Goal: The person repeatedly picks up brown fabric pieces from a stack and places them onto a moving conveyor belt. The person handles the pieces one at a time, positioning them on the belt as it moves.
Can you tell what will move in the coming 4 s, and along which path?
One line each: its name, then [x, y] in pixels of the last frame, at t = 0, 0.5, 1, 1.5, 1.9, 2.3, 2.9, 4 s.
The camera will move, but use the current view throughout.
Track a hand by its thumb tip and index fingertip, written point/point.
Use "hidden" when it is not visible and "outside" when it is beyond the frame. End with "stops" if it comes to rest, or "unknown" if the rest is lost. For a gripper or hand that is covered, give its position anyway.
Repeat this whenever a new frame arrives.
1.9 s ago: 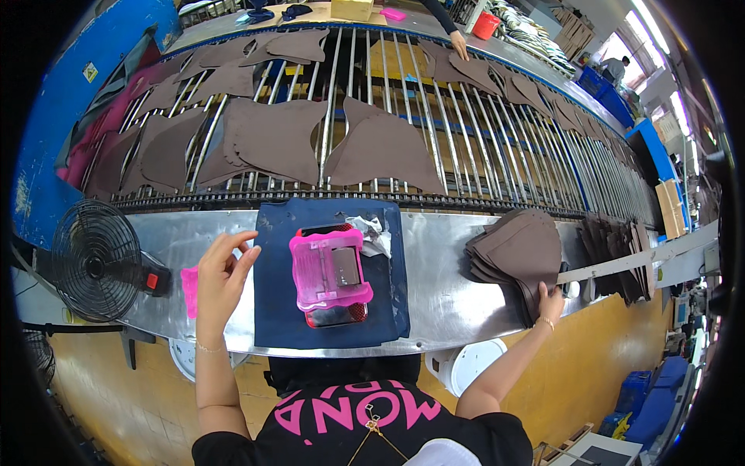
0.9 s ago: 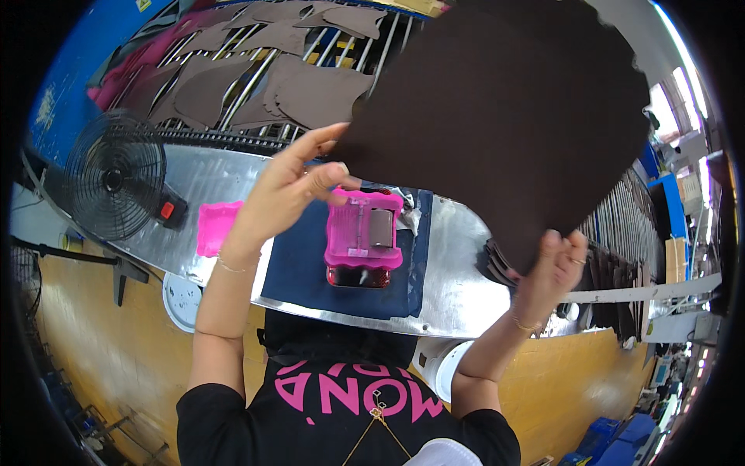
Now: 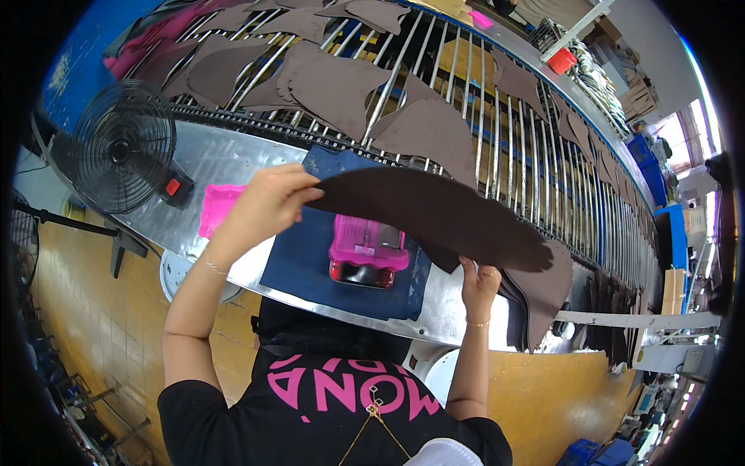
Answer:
brown fabric piece: [436, 216] [564, 269] [550, 169] [449, 98] [442, 109] stops
brown fabric piece: [547, 285] [547, 285] [547, 285] [547, 285] [547, 285] [551, 270] [549, 282] [371, 118]
left hand: [315, 197]/[317, 191] [493, 202]/[492, 202] [567, 113]/[558, 108] [439, 60]/[466, 20] [332, 122]/[340, 75] [318, 163]/[324, 127] [312, 178]/[312, 142] [201, 131]/[203, 123]
right hand: [460, 259]/[465, 253] [551, 307]/[564, 300] [543, 218]/[558, 206] [460, 134]/[459, 129] [468, 137]/[476, 146] [540, 302]/[551, 310] [537, 314]/[544, 324] [390, 217]/[398, 205]

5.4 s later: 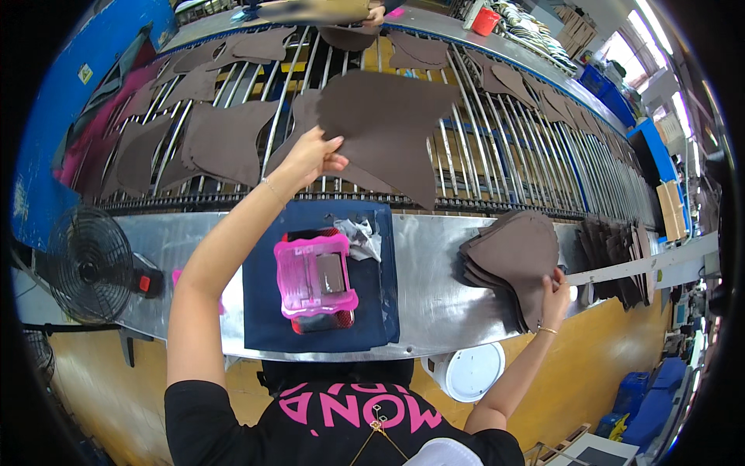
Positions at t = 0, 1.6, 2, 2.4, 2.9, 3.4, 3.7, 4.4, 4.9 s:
brown fabric piece: [384, 130] [313, 134] stops
brown fabric piece: [521, 254] [525, 267] [399, 131] [270, 161] [363, 244] [472, 236] [335, 102] [246, 62] [251, 76]
left hand: [341, 138]/[342, 130] [248, 195]/[241, 169] [272, 221]/[278, 185] [136, 258]/[139, 253] [250, 266]/[250, 261] [364, 276]/[356, 267] [228, 217]/[217, 191] [209, 237]/[199, 216] [213, 239]/[208, 222]
right hand: [546, 276]/[556, 270] [548, 291]/[558, 283] [477, 234]/[488, 210] [329, 252]/[332, 246] [415, 266]/[417, 259] [548, 280]/[551, 294] [460, 157]/[459, 154] [288, 68]/[290, 64] [297, 79]/[304, 72]

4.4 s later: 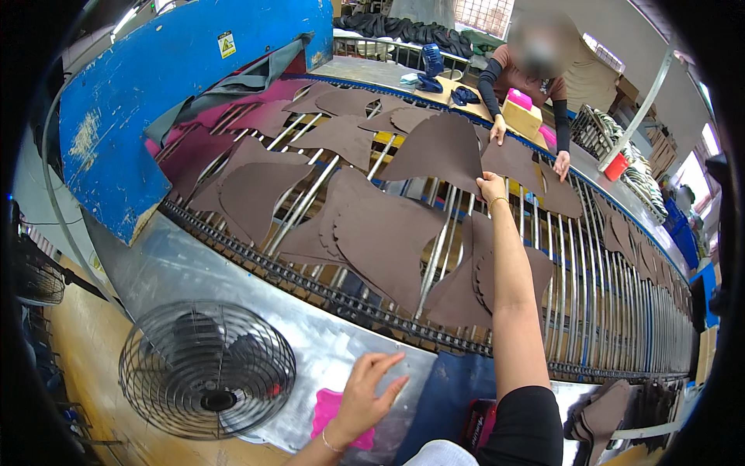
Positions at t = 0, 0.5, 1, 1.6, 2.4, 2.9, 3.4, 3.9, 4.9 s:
brown fabric piece: [521, 282] [521, 282] [521, 282] [521, 282] [521, 282] [521, 282] [521, 282] [521, 282] [487, 273]
brown fabric piece: [440, 151] [435, 167] [455, 186] stops
brown fabric piece: [608, 410] [608, 410] [608, 410] [600, 408] [632, 410] [638, 405] [582, 399] [605, 439] [647, 398]
left hand: [406, 380]/[401, 355] [408, 384]/[406, 362] [407, 370]/[408, 354] [417, 398]/[416, 382] [464, 417]/[470, 402] [508, 438]/[502, 416] [444, 445]/[438, 438] [520, 434]/[521, 428] [434, 260]/[432, 264]
right hand: [475, 178]/[475, 173] [474, 191]/[480, 185] [572, 310]/[578, 297] [592, 441]/[599, 447] [628, 438]/[630, 431] [591, 424]/[602, 407] [538, 425]/[544, 418] [575, 432]/[574, 434] [623, 438]/[628, 431]

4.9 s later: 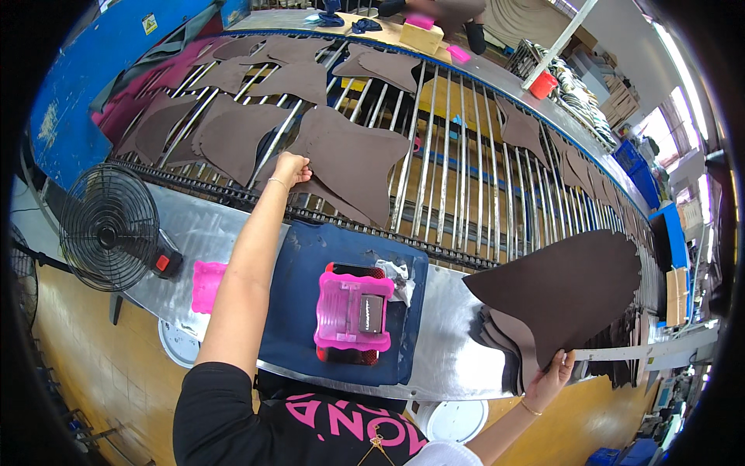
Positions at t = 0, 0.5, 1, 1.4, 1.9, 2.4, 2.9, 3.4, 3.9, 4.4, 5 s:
brown fabric piece: [359, 163] [355, 160] [348, 161] [340, 160] stops
brown fabric piece: [565, 289] [566, 274] [526, 215] [468, 191] [453, 203] [453, 203] [453, 203] [453, 203] [453, 203] [453, 203] [434, 193]
brown fabric piece: [514, 334] [514, 334] [514, 334] [514, 334] [514, 334] [544, 329] [579, 303] [349, 196] [377, 279] [505, 360] [582, 312]
left hand: [308, 158]/[307, 162] [304, 161]/[306, 166] [297, 163]/[296, 167] [267, 184]/[262, 183] [247, 223]/[246, 219] [279, 229]/[281, 226] [312, 249]/[313, 223] [186, 245]/[190, 237] [244, 279]/[243, 281] [385, 315]/[383, 305] [378, 200]/[378, 189]
right hand: [560, 355]/[565, 346] [560, 341]/[565, 330] [545, 275]/[545, 265] [500, 229]/[499, 222] [522, 261]/[535, 252] [531, 359]/[544, 364] [568, 341]/[568, 331] [387, 302]/[395, 284] [420, 312]/[422, 306] [522, 356]/[521, 352] [555, 378]/[561, 369]

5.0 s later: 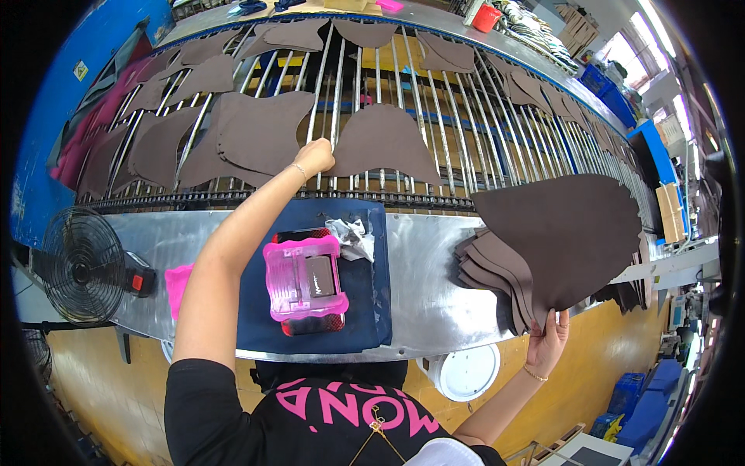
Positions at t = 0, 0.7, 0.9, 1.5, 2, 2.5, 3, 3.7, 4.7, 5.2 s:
brown fabric piece: [382, 142] [380, 147] [378, 147] [376, 157] stops
brown fabric piece: [565, 233] [552, 218] [548, 216] [413, 101] [360, 121] [336, 132] stops
brown fabric piece: [506, 259] [506, 259] [506, 259] [506, 259] [506, 259] [506, 259] [520, 244] [527, 250] [246, 204] [453, 263]
left hand: [328, 163]/[326, 152] [331, 172]/[332, 154] [330, 174]/[331, 158] [295, 162]/[293, 146] [209, 230]/[207, 211] [219, 250]/[217, 230] [229, 247]/[231, 224] [235, 254]/[236, 230] [156, 263]/[157, 257] [320, 271]/[317, 261]
right hand: [554, 311]/[559, 300] [545, 301]/[550, 289] [542, 300]/[548, 288] [411, 171]/[417, 158] [342, 149]/[343, 144] [322, 163]/[322, 175] [531, 280]/[545, 285] [548, 283]/[555, 278] [345, 265]/[347, 256] [492, 278]/[493, 275]

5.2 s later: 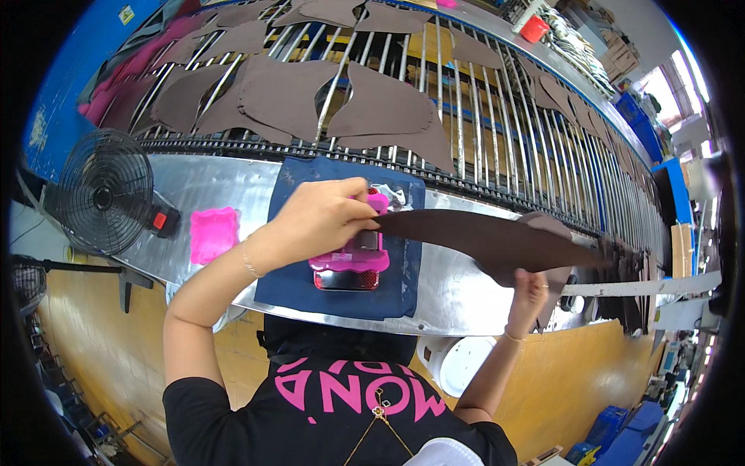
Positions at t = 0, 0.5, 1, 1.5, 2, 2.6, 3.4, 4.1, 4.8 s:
brown fabric piece: [495, 239] [512, 219] [409, 107] [399, 120] stops
brown fabric piece: [552, 280] [552, 280] [552, 280] [552, 280] [542, 254] [520, 117] [372, 204] [509, 113] [324, 18]
left hand: [369, 226]/[368, 216] [505, 166]/[489, 164] [374, 110]/[374, 94] [369, 116]/[363, 104] [346, 122]/[339, 104] [358, 144]/[367, 131] [260, 218]/[259, 219] [356, 186]/[364, 152] [247, 190]/[249, 174]
right hand: [519, 268]/[519, 265] [585, 267]/[584, 257] [555, 299]/[555, 298] [545, 301]/[554, 301] [547, 295]/[562, 296] [518, 230]/[533, 207] [431, 248]/[431, 239] [568, 217]/[566, 215] [370, 35]/[370, 32]

